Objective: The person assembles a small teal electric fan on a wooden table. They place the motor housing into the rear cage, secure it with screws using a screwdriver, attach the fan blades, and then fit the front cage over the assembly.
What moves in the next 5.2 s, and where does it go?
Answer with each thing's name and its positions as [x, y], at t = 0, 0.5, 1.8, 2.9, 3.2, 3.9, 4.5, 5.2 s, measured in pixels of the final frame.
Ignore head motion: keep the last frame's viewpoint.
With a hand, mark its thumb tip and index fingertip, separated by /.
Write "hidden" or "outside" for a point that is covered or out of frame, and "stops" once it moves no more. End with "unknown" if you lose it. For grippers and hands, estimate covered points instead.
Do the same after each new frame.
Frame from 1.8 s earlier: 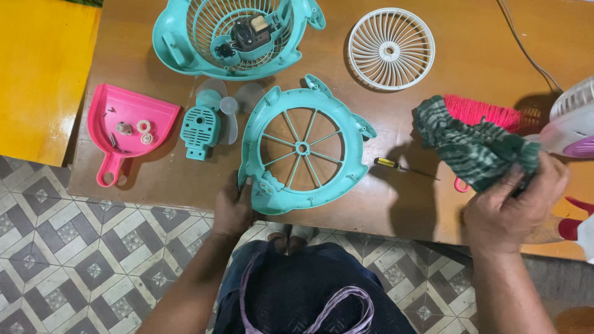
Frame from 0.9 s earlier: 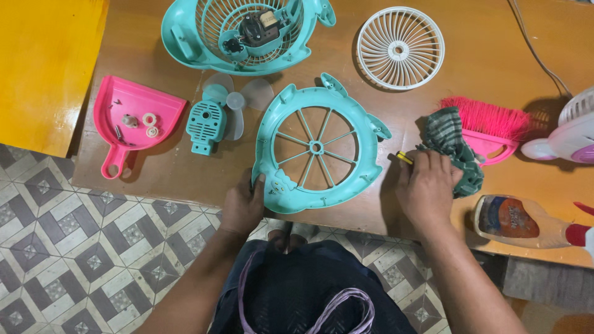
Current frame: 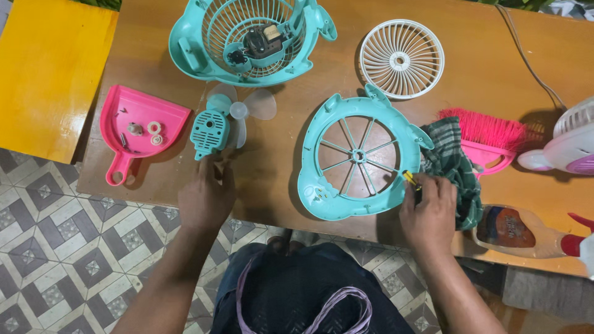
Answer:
yellow and black screwdriver: [411, 181] [423, 169] [430, 165] stops
small teal vented motor cover: [209, 130] [200, 128] [191, 197] [262, 174] [274, 163] [314, 164] [343, 153] [355, 152]
teal rear fan cage with motor: [252, 35] [252, 35] [255, 59] [266, 75] stops
left hand: [230, 167]/[220, 160] [218, 143]/[184, 132] [209, 204]/[202, 195] [284, 173]/[267, 173] [292, 168]/[286, 160] [208, 129]/[210, 115] [254, 99]/[241, 89] [247, 95]/[243, 92]
right hand: [407, 185]/[416, 178] [410, 169]/[430, 157] [305, 100]/[304, 105] [300, 200]/[302, 155] [289, 198]/[301, 142] [316, 197]/[345, 152] [338, 185]/[374, 143] [347, 182]/[381, 145]

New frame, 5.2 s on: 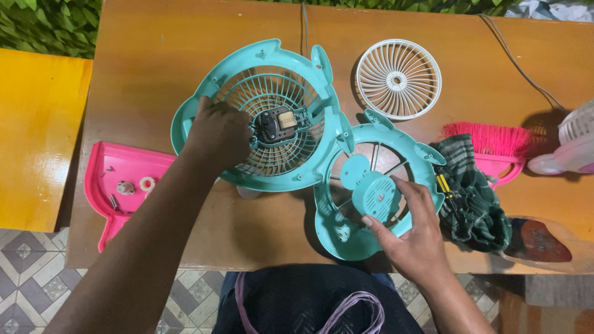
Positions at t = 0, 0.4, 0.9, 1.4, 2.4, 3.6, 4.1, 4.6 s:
small teal vented motor cover: [375, 194] [377, 195] [379, 192] [286, 113] [274, 122] [277, 122] [271, 117] [271, 117]
left hand: [246, 138]/[241, 135] [239, 146]/[242, 132] [238, 136]/[248, 128] [212, 209]/[214, 195] [229, 216]/[229, 209] [229, 216]/[229, 209] [191, 206]/[196, 204] [113, 172]/[114, 170]
right hand: [367, 221]/[396, 179] [369, 222]/[397, 180] [371, 217]/[399, 172] [300, 138]/[303, 82] [291, 140]/[282, 97] [300, 143]/[284, 94] [296, 129]/[291, 82] [361, 188]/[363, 175]

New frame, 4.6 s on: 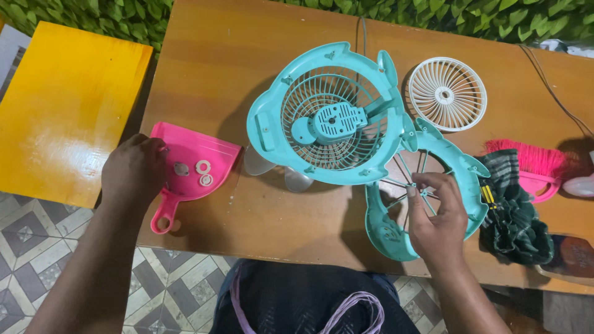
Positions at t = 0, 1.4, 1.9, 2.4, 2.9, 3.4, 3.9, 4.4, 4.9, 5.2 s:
yellow and black screwdriver: [489, 198] [496, 196] [560, 161] [363, 159] [354, 141] [310, 126] [309, 129] [308, 128] [304, 130] [304, 132]
small dark screw: hidden hidden [287, 163] [332, 164] hidden hidden hidden hidden hidden hidden
left hand: [162, 150]/[162, 149] [267, 154]/[272, 174] [283, 168]/[290, 187] [325, 160]/[332, 182] [322, 146]/[327, 163] [258, 121]/[235, 116] [262, 130]/[263, 139] [261, 130]/[268, 141] [262, 130]/[265, 143] [264, 132]/[266, 149]
right hand: [411, 189]/[415, 177] [481, 197]/[486, 187] [555, 156]/[556, 150] [338, 169]/[337, 166] [333, 154]/[333, 152] [322, 131]/[311, 123] [322, 133]/[312, 125] [320, 130]/[309, 121] [308, 136]/[300, 118] [309, 138]/[304, 127]

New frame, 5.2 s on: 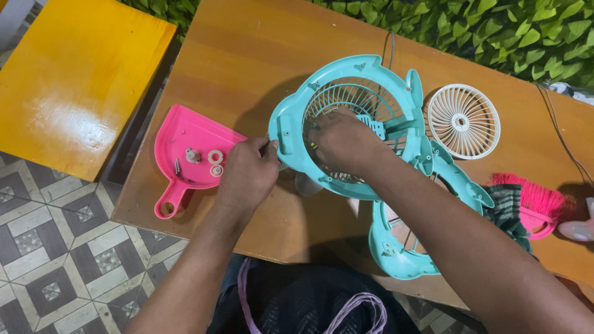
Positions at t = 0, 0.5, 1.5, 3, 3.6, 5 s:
yellow and black screwdriver: [315, 146] [355, 91] [349, 128] hidden hidden hidden
left hand: [276, 142]/[274, 157] [275, 140]/[276, 154] [293, 149]/[291, 160] [294, 149]/[289, 166] [294, 151]/[288, 164] [293, 154]/[289, 162]
right hand: [319, 151]/[314, 139] [346, 93]/[350, 87] [339, 125]/[350, 123] [339, 143]/[339, 131] [338, 144]/[336, 115] [326, 143]/[320, 118]

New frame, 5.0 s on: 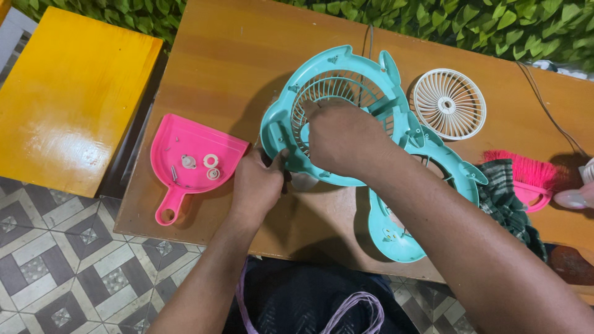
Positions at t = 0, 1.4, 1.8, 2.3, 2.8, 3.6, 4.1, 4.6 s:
yellow and black screwdriver: hidden hidden hidden hidden [349, 114] [406, 148] [450, 144] [374, 177]
small dark screw: [177, 139] [177, 139] [177, 139] [177, 139] [177, 139] hidden hidden [352, 175]
left hand: [287, 150]/[283, 159] [289, 148]/[286, 162] [287, 149]/[285, 158] [286, 149]/[286, 158] [263, 146]/[266, 163] [165, 137]/[159, 141] [321, 163]/[317, 172] [344, 169]/[347, 173]
right hand: [316, 135]/[308, 111] [316, 131]/[322, 120] [320, 131]/[325, 134] [323, 130]/[328, 117] [346, 120]/[348, 112] [414, 145]/[408, 143] [449, 136]/[447, 141] [354, 182]/[360, 166]

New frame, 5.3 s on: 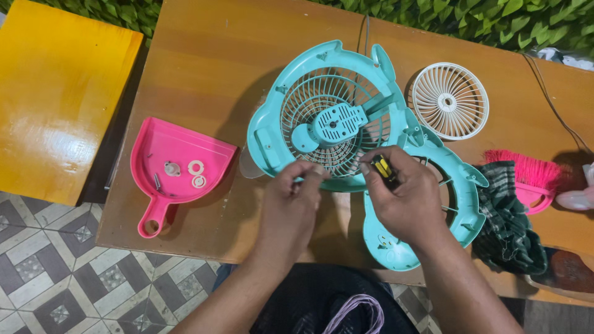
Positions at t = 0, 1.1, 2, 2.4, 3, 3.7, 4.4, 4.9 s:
yellow and black screwdriver: [382, 168] [323, 98] [301, 112] [301, 112] [301, 112] [347, 92] [339, 97] hidden
left hand: [320, 174]/[325, 177] [281, 166]/[283, 172] [280, 166]/[281, 174] [281, 166]/[279, 175] [281, 166]/[282, 176] stops
right hand: [366, 169]/[368, 162] [320, 115]/[320, 104] [318, 122]/[318, 113] [311, 124]/[315, 108] [315, 129]/[319, 118] [337, 94]/[345, 91] [329, 101]/[337, 97] [321, 114]/[329, 102]

